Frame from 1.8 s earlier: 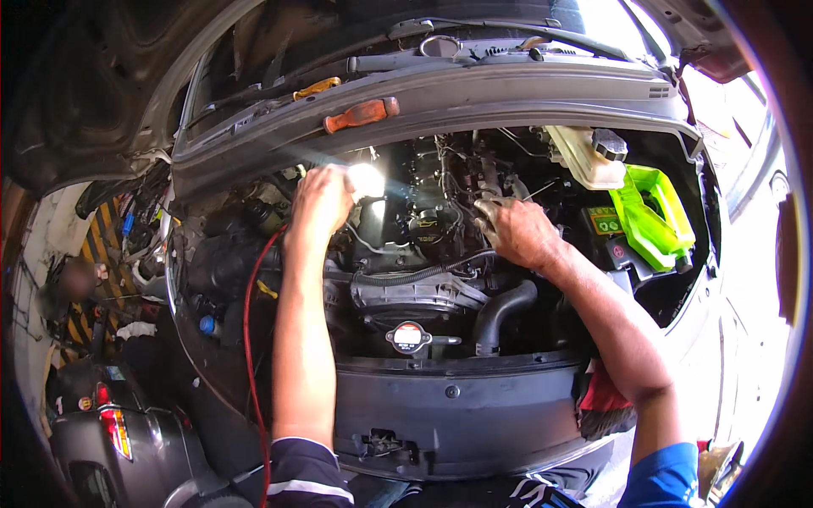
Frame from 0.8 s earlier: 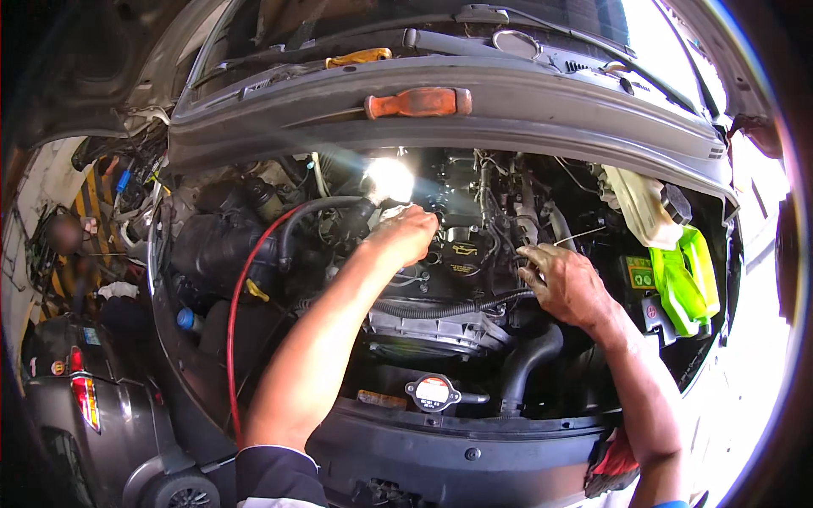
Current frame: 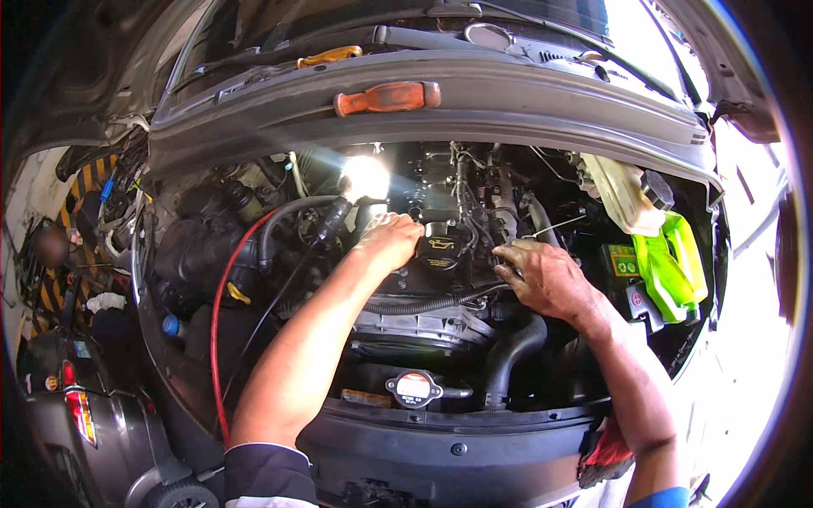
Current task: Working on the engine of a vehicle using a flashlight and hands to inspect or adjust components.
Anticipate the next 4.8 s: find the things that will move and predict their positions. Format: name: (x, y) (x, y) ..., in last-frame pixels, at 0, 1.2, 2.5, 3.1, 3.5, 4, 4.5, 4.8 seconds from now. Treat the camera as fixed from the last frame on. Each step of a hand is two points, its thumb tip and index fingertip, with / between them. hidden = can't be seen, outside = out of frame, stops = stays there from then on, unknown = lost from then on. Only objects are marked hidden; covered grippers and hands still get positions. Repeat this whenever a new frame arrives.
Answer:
right hand: (503, 269)/(502, 249) (500, 270)/(497, 251) (501, 274)/(500, 253) (500, 272)/(498, 250) (499, 272)/(496, 249) (491, 282)/(496, 252) stops

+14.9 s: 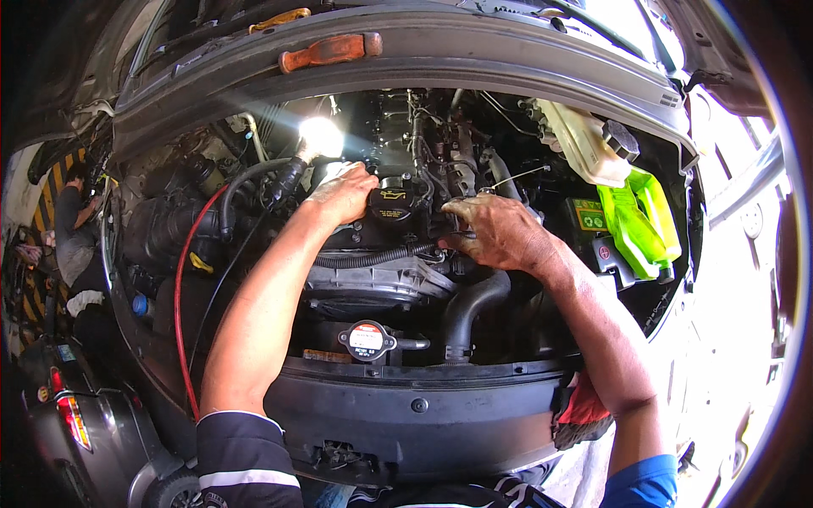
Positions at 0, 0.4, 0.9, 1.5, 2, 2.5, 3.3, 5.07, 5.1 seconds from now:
left hand: (364, 199)/(369, 191) (357, 197)/(366, 195) (361, 202)/(363, 194) (362, 203)/(366, 189) (366, 203)/(368, 188) (359, 199)/(364, 187) (360, 200)/(367, 188) (276, 157)/(277, 155) (273, 157)/(276, 155)
right hand: (447, 241)/(454, 211) (447, 240)/(455, 214) (446, 248)/(451, 211) (446, 242)/(454, 215) (446, 242)/(454, 213) (445, 241)/(453, 212) (447, 248)/(451, 211) (473, 206)/(471, 197) (477, 217)/(477, 208)

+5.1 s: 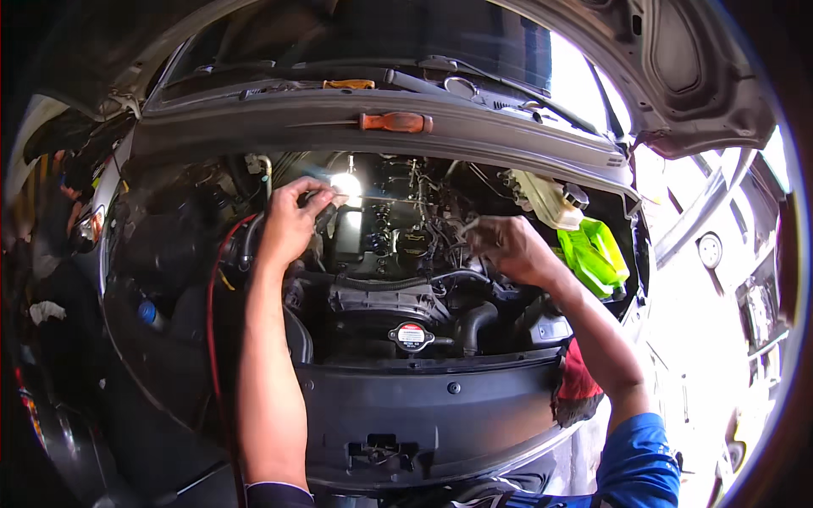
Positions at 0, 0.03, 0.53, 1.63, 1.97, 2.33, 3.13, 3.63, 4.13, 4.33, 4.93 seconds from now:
red and black rag: (575, 384) (575, 384) (575, 384) (506, 317) (539, 312) (463, 275) (341, 248) (362, 268) stops
thin metal rod with loop handle: (379, 198) (380, 198) (385, 203) (465, 265) (398, 210) (418, 232) (318, 134) (386, 198) (413, 199) (413, 205) (406, 204)
left hand: (332, 193)/(329, 193) (330, 193)/(328, 192) (338, 195)/(337, 196) (439, 243)/(439, 242) (347, 193)/(348, 198) (396, 217)/(395, 216) (271, 157)/(276, 156) (381, 200)/(376, 196) (380, 203)/(381, 194) (384, 217)/(384, 211) (362, 218)/(363, 211)
right hand: (478, 243)/(475, 238) (481, 251)/(479, 246) (591, 369)/(601, 334) (504, 293)/(498, 290) (540, 276)/(531, 284) (467, 249)/(464, 257) (346, 254)/(337, 218) (391, 230)/(393, 207) (437, 176)/(425, 187) (442, 179)/(429, 184) (455, 180)/(445, 198)

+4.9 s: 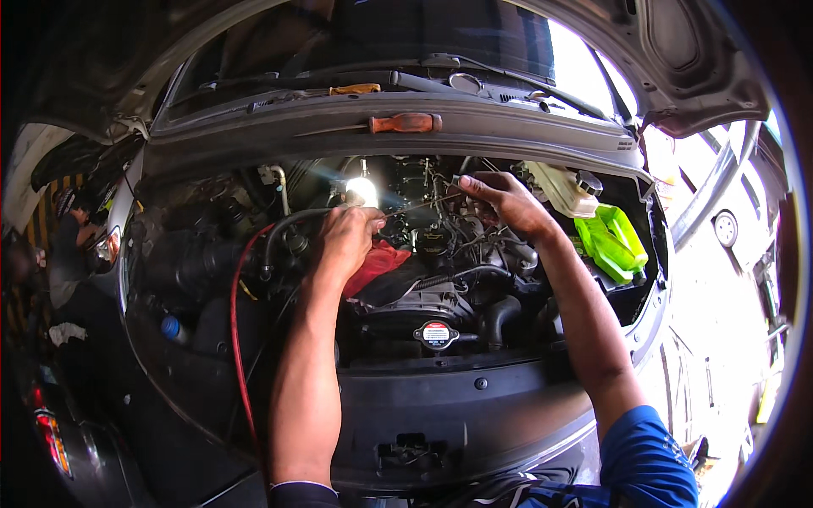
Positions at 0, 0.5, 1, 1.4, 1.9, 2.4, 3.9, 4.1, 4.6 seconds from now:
red and black rag: (384, 271) (390, 271) (345, 234) (365, 260) (385, 277) stops
thin metal rod with loop handle: (422, 203) (437, 200) (419, 214) (411, 226) (409, 235) hidden hidden hidden hidden
left hand: (379, 221)/(380, 214) (391, 272)/(382, 245) (336, 214)/(332, 200) (365, 239)/(365, 224) (389, 271)/(381, 262) (390, 265)/(378, 254) stops
right hand: (468, 176)/(460, 194) (471, 187)/(474, 181) (435, 212)/(440, 204) (420, 216)/(424, 208) (412, 229)/(416, 224) (414, 238)/(417, 236) (411, 245)/(412, 241) stops

